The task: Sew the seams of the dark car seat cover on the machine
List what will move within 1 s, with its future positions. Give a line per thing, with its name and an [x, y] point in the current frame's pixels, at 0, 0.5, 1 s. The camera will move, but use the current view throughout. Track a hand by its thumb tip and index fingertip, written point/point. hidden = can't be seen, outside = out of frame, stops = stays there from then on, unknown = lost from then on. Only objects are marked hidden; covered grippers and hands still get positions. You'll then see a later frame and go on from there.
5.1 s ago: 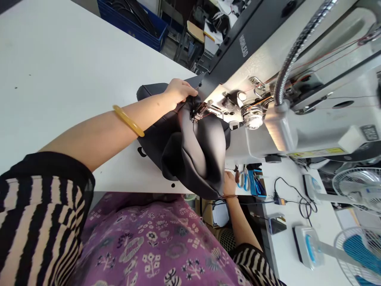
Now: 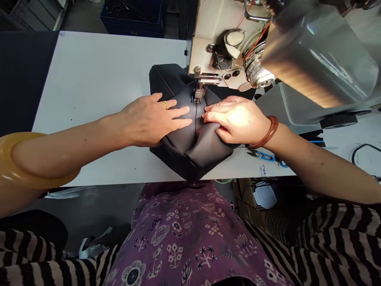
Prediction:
left hand: [169, 130]/[185, 125] [172, 126]/[188, 117] [172, 119]/[186, 118]

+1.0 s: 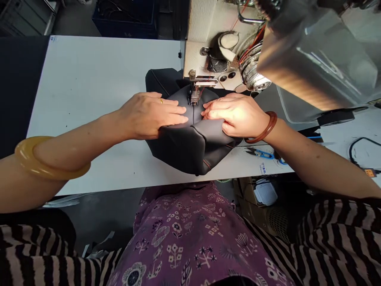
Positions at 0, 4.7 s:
dark car seat cover: [190, 129] [192, 121]
right hand: [217, 117]/[204, 121] [227, 110]/[223, 114]

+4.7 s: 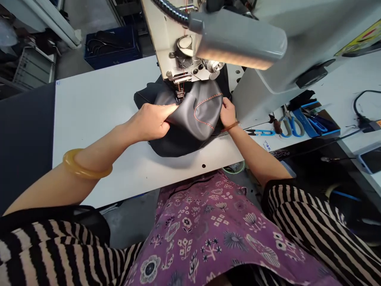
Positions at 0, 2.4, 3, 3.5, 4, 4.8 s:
left hand: [163, 120]/[177, 118] [170, 125]/[178, 114] [176, 130]/[181, 119] [180, 126]/[184, 108] [178, 121]/[178, 117] [146, 122]/[145, 119]
right hand: [215, 100]/[213, 105] [169, 172]/[163, 169] [193, 127]/[186, 127] [202, 113]/[196, 117] [197, 117]/[191, 113] [200, 116]/[194, 118]

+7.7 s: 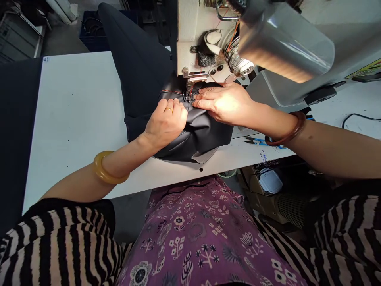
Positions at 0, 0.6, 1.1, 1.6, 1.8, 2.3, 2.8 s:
dark car seat cover: [167, 95] [160, 104] [156, 94] [155, 97] stops
left hand: [183, 110]/[187, 110] [170, 154]/[167, 157] [186, 121]/[185, 114] [187, 120]/[189, 110] [183, 117]/[188, 111] [182, 120]/[188, 113] [179, 119]/[186, 113]
right hand: [204, 106]/[194, 106] [195, 118]/[194, 108] [195, 123]/[194, 122] [198, 110]/[197, 115] [198, 108]/[197, 109] [197, 120]/[196, 117] [199, 118]/[197, 113]

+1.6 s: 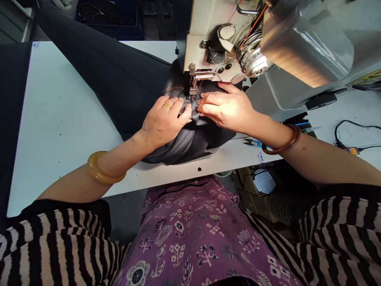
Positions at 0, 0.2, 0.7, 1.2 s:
left hand: [188, 119]/[190, 109] [184, 115]/[189, 110] [182, 119]/[188, 112] [179, 118]/[187, 111]
right hand: [200, 110]/[198, 115] [200, 107]/[199, 109] [198, 120]/[197, 116] [200, 117]/[198, 112]

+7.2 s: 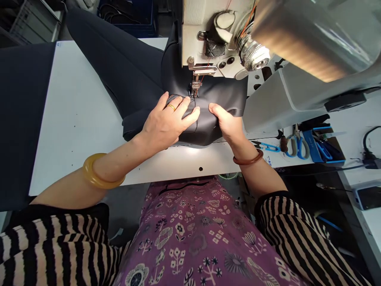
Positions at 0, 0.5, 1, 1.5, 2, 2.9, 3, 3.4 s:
dark car seat cover: [166, 89] [163, 85] [163, 83] [162, 79] [163, 85] [161, 84] stops
left hand: [178, 123]/[198, 110] [175, 118]/[196, 108] [174, 114]/[196, 103] [173, 113]/[196, 100] [175, 124]/[193, 115] [176, 119]/[195, 107] [176, 117]/[195, 105] [179, 115]/[194, 115]
right hand: [209, 105]/[210, 104] [209, 102]/[212, 100] [208, 98]/[213, 98] [208, 97]/[209, 96] [197, 129]/[201, 125] [212, 95]/[218, 110] [212, 93]/[218, 108] [210, 92]/[214, 106]

